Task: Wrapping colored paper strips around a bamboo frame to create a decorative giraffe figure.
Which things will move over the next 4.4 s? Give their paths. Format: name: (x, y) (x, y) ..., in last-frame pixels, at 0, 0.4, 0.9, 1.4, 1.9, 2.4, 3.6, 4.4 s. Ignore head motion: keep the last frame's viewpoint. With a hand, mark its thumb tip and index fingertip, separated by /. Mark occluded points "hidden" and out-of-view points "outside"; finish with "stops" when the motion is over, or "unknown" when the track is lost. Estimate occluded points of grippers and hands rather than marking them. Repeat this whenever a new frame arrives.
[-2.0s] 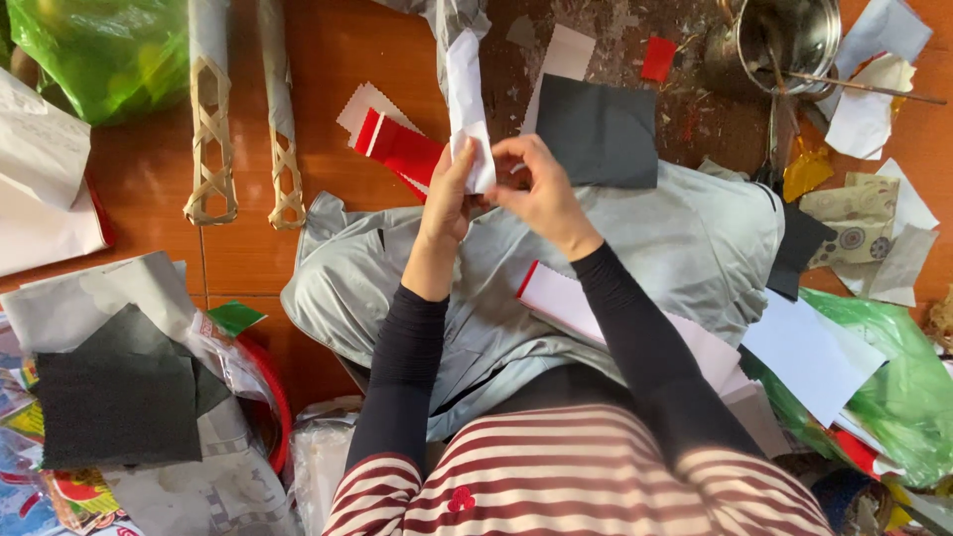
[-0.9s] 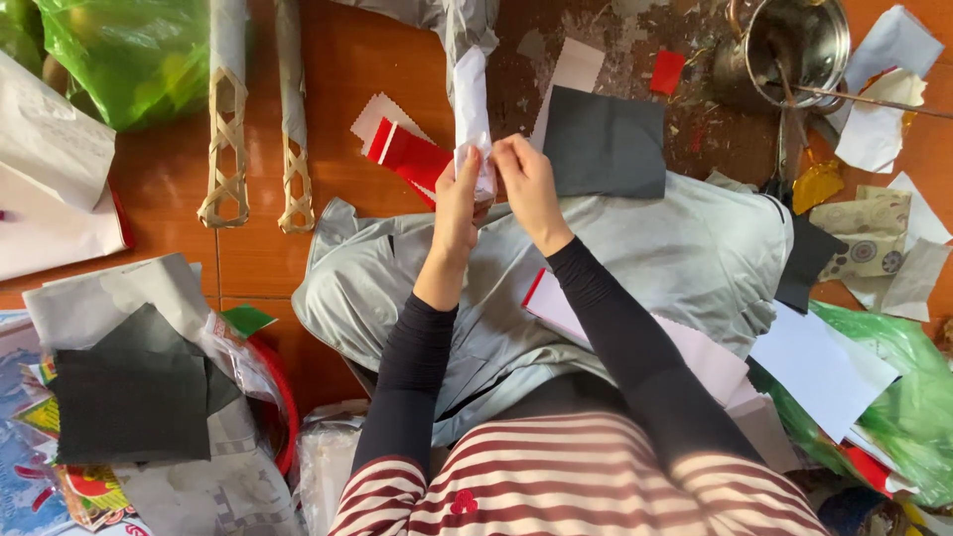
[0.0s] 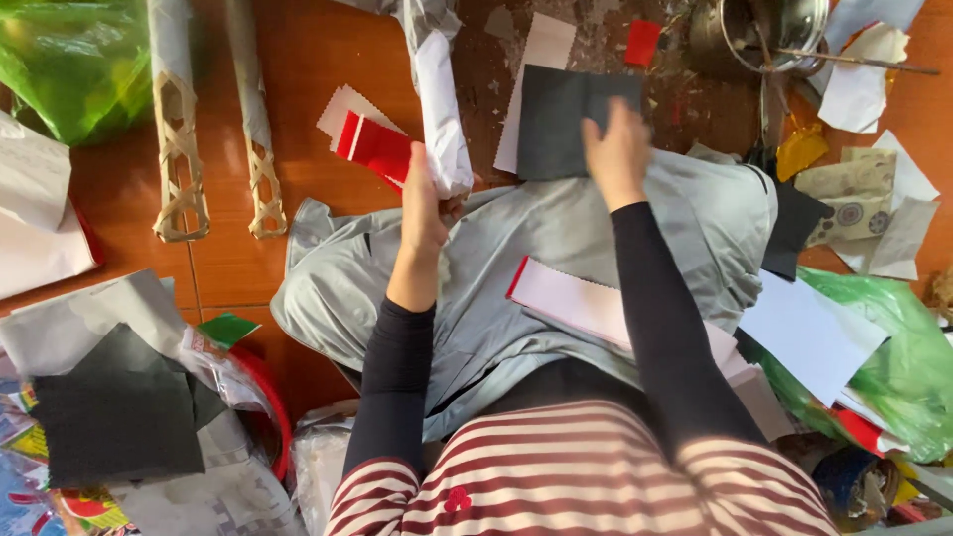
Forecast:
paper-covered bamboo giraffe frame: (429, 27) (421, 0) outside outside outside outside (437, 66) (439, 66)
black paper square: (573, 122) (594, 137) (544, 197) (527, 191) (490, 249) (496, 212) (409, 205) (432, 192)
left hand: (414, 147)/(454, 158) (439, 163)/(462, 165) (497, 197)/(491, 180) (458, 181)/(461, 169) (453, 225)/(457, 211) (426, 204)/(454, 202) (446, 235)/(442, 211) (452, 192)/(439, 174)
right hand: (583, 125)/(610, 101) (621, 144)/(621, 138) (616, 208)/(601, 195) (587, 207)/(594, 164) (590, 174)/(545, 189) (532, 203)/(527, 191) (461, 214)/(454, 201) (459, 148)/(468, 102)

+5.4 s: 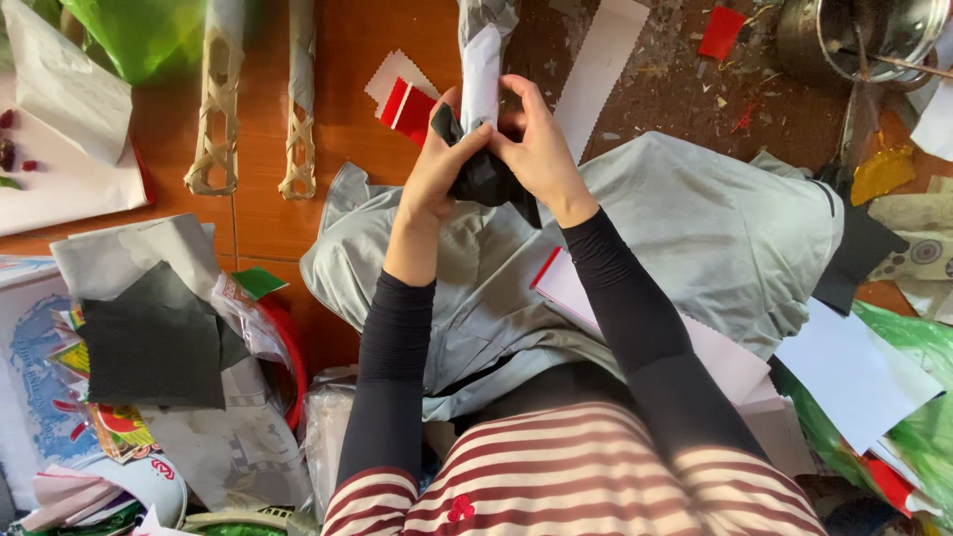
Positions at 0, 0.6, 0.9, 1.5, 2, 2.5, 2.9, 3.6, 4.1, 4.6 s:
paper-covered bamboo giraffe frame: (484, 21) (480, 33) (478, 34) (477, 27) (478, 28) (475, 25) outside outside outside outside
black paper square: (482, 173) (498, 174) (507, 178) (495, 171) (483, 173) (478, 178) hidden hidden (493, 133) (469, 188)
left hand: (483, 126)/(458, 88) (505, 141)/(480, 91) (503, 144)/(483, 95) (503, 142)/(493, 107) (491, 130)/(494, 104) (497, 134)/(497, 122) (457, 141)/(473, 119) (471, 129)/(498, 115) (467, 130)/(486, 115) (483, 135)/(501, 126)
right hand: (485, 131)/(502, 77) (513, 219)/(531, 204) (560, 213)/(563, 205) (515, 160)/(519, 161) (509, 139)/(507, 135) (505, 134)/(488, 113) (422, 151)/(422, 100) (452, 197)/(448, 139) (452, 213)/(433, 173) (464, 230)/(456, 164)

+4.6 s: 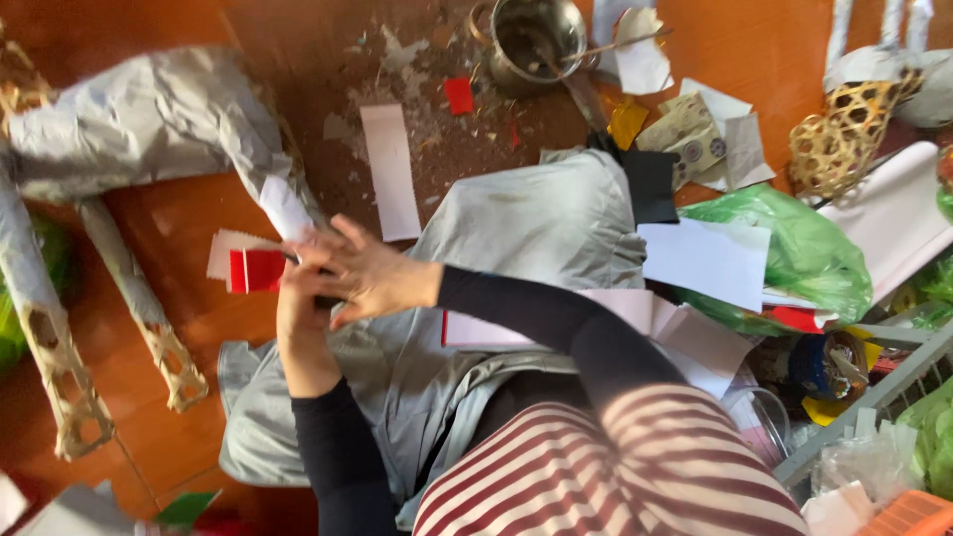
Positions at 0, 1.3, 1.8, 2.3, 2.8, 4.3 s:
paper-covered bamboo giraffe frame: (164, 119) (216, 146) (102, 99) (105, 99) (144, 132) (249, 156)
black paper square: (325, 298) (320, 282) (318, 279) (314, 274) (345, 261) (348, 284)
long red paper strip with white back: hidden (487, 229) (529, 95) (525, 110) (457, 172) (382, 193)
left hand: (318, 253)/(331, 238) (316, 243)/(329, 237) (302, 246)/(328, 248) (297, 241)/(327, 240) (315, 226)/(346, 228) (311, 278)/(309, 284)
right hand: (335, 332)/(287, 287) (489, 205)/(479, 199) (506, 30)/(515, 23) (496, 43)/(492, 46) (398, 191)/(379, 171) (363, 243)/(364, 235)

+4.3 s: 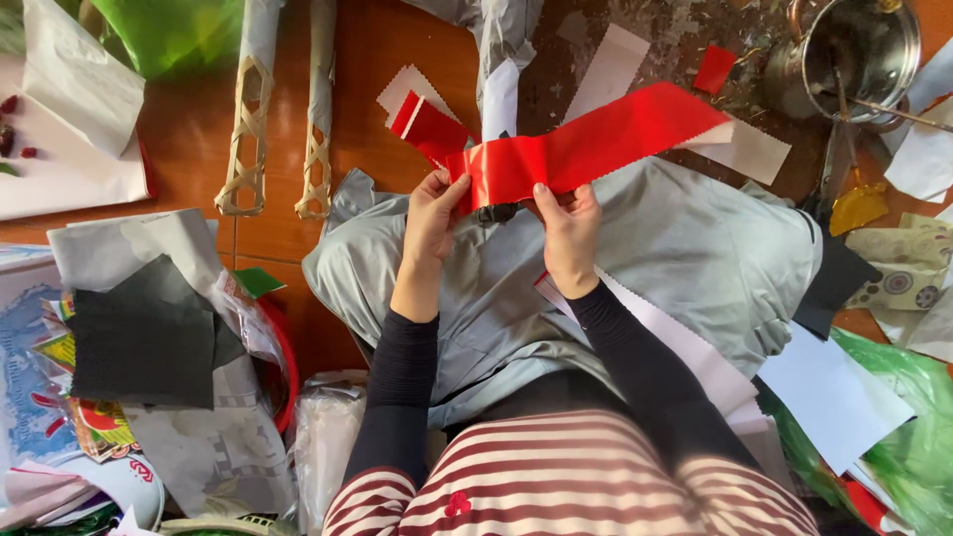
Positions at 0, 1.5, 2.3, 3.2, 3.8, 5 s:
paper-covered bamboo giraffe frame: (503, 27) (508, 44) (503, 20) (460, 8) (456, 7) outside
black paper square: (500, 211) hidden (494, 221) (491, 226) (489, 229) hidden
long red paper strip with white back: (588, 144) (591, 124) (404, 98) (528, 82) (559, 147) (543, 105)
left hand: (462, 175)/(456, 180) (524, 187)/(505, 159) (355, 92)/(287, 74) (509, 165)/(489, 147) (500, 175)/(485, 158) (508, 134)/(474, 64)
right hand: (541, 184)/(546, 176) (484, 153)/(488, 180) (478, 141)/(475, 135) (517, 147)/(507, 145) (471, 144)/(484, 144) (493, 146)/(504, 118)

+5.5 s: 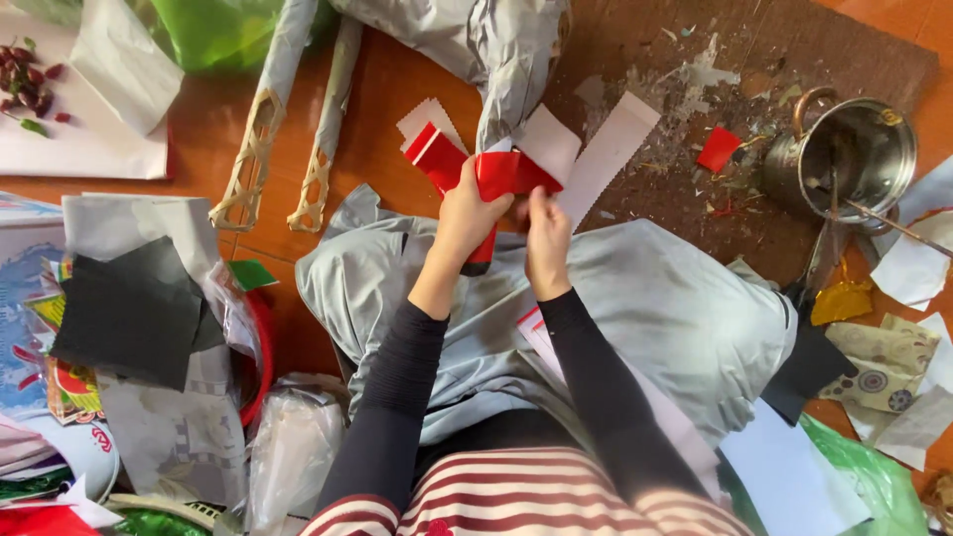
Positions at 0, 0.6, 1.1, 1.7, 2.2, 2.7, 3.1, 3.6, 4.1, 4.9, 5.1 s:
paper-covered bamboo giraffe frame: (476, 33) (476, 40) (473, 34) (479, 35) (478, 26) (469, 32) (472, 33) (466, 34) (450, 25) stops
black paper square: (475, 268) (470, 275) (470, 273) (470, 272) (465, 270) (462, 270) (465, 270) (477, 269) (467, 282) stops
long red paper strip with white back: (514, 171) (483, 197) (520, 138) (543, 150) (516, 153) (508, 158) (514, 158) (498, 164) (489, 181) (489, 161) (492, 160)
left hand: (511, 192)/(477, 151) (499, 202)/(446, 138) (567, 163)/(596, 110) (511, 150)/(517, 150) (522, 166)/(520, 166) (519, 177)/(514, 166) (520, 178)/(477, 110) (519, 196)/(486, 105) (519, 176)/(521, 113) (516, 193)/(485, 137) (515, 192)/(483, 135)
right hand: (531, 196)/(523, 212) (482, 155)/(477, 149) (505, 179)/(517, 155) (607, 137)/(611, 121) (473, 236)/(485, 207) (544, 157)/(523, 152) (593, 190)/(603, 188) (508, 89)/(492, 116) (525, 110)/(490, 106) (549, 98)/(541, 108) (551, 98)/(565, 98)

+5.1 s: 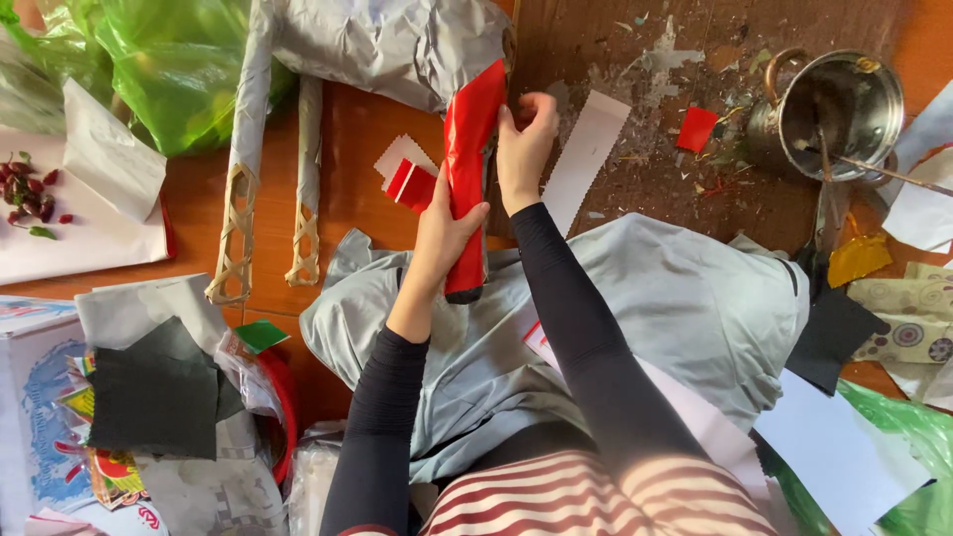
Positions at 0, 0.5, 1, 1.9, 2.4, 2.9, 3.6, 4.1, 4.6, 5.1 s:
paper-covered bamboo giraffe frame: (402, 48) (400, 42) (391, 49) (432, 77) (388, 37) outside outside stops
black paper square: (463, 296) (464, 295) (469, 294) (495, 284) (468, 296) (631, 181) (670, 207) stops
long red paper strip with white back: (468, 171) (466, 172) (463, 166) (481, 175) (465, 182) (609, 78) (648, 115) stops
black paper sheet: (837, 337) (837, 337) (837, 337) (837, 337) (837, 337) (837, 337) (813, 364) outside (536, 304) (507, 325)
left hand: (486, 205)/(445, 155) (485, 207)/(446, 155) (489, 206)/(441, 160) (490, 238)/(481, 208) (212, 339)/(185, 329) (360, 280)/(337, 256) (457, 312)/(464, 297) (483, 312)/(492, 306) (476, 328)/(489, 317) (479, 351)/(496, 337)
right hand: (506, 104)/(521, 101) (475, 107)/(515, 76) (462, 113)/(514, 82) (491, 70)/(513, 68) (486, 292)/(484, 249) (649, 220)/(677, 168) (828, 404)/(865, 403) outside (587, 353)/(601, 326) (567, 335)/(581, 294)

